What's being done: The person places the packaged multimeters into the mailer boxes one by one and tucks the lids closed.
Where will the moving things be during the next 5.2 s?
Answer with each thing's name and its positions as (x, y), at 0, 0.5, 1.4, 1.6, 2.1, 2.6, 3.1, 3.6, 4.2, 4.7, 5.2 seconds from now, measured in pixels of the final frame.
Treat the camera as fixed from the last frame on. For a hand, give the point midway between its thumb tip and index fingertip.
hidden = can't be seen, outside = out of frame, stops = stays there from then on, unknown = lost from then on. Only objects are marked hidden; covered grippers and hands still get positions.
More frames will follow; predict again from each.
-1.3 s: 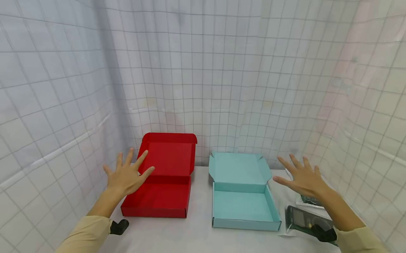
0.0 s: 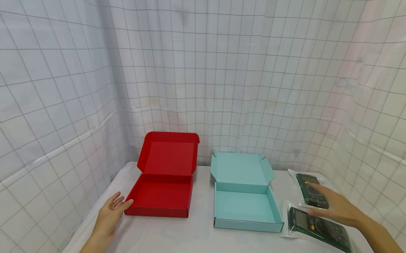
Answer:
green multimeter in plastic bag: (318, 228) (318, 228) (317, 227) (317, 226) (316, 213) (302, 199) (287, 191) (271, 183) (255, 179) (241, 177) (225, 176)
left hand: (119, 194) (124, 200) stops
right hand: (300, 194) (306, 213) (305, 223) (307, 220) (304, 209) (289, 196) (273, 188) (258, 181) (244, 177) (230, 175) (214, 174)

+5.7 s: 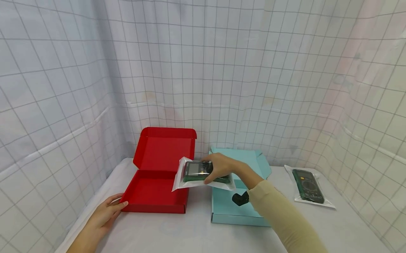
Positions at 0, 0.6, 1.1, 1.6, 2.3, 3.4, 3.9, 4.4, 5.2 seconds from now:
green multimeter in plastic bag: (205, 174) (190, 179) (182, 180) (173, 183) (163, 186) (159, 190) stops
right hand: (195, 172) (180, 177) (173, 178) (164, 181) (154, 184) (150, 187) (151, 189) (152, 189) (162, 178)

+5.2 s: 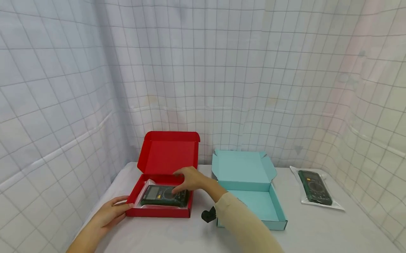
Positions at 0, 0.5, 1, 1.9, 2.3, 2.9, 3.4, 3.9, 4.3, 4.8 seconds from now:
left hand: (125, 197) (119, 171) (127, 155) (138, 158) (139, 158) (138, 162) (137, 165) (135, 170) (133, 171) (131, 171)
right hand: (166, 182) (178, 169) (188, 157) (186, 157) (185, 157) (185, 159) (183, 162) (184, 166) (185, 168) (184, 170)

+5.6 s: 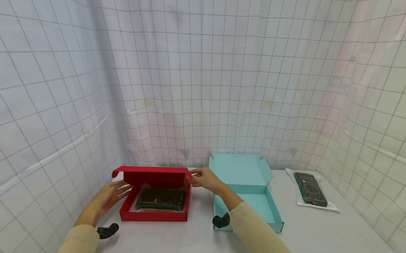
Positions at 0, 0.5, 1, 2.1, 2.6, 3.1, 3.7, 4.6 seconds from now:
red mailer box: (155, 192) (155, 193) (154, 194) (154, 197) (155, 197) stops
left hand: (122, 178) (114, 172) (116, 175) (117, 185) (117, 187) (118, 188) (120, 191) (121, 193)
right hand: (181, 176) (181, 174) (178, 179) (178, 186) (178, 187) (178, 190) (179, 193) (179, 197)

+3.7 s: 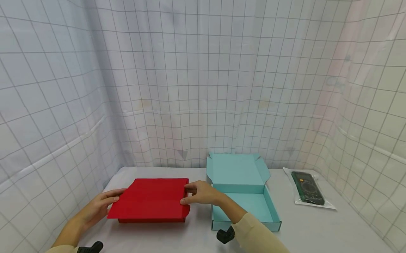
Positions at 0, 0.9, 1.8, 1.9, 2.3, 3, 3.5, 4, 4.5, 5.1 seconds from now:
left hand: (117, 193) (118, 196) (118, 200) (118, 200) (119, 200) (117, 201) (110, 211) (112, 215) stops
right hand: (177, 194) (177, 198) (175, 201) (175, 201) (175, 202) (168, 200) (163, 204) stops

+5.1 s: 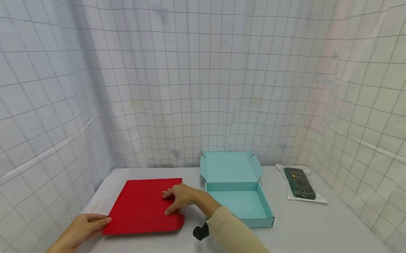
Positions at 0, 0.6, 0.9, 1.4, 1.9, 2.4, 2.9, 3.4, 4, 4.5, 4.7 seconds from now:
left hand: (104, 220) (106, 215) (107, 210) (122, 205) (126, 212) stops
right hand: (157, 205) (157, 205) (158, 202) (165, 199) (172, 206) (173, 217) (170, 223) stops

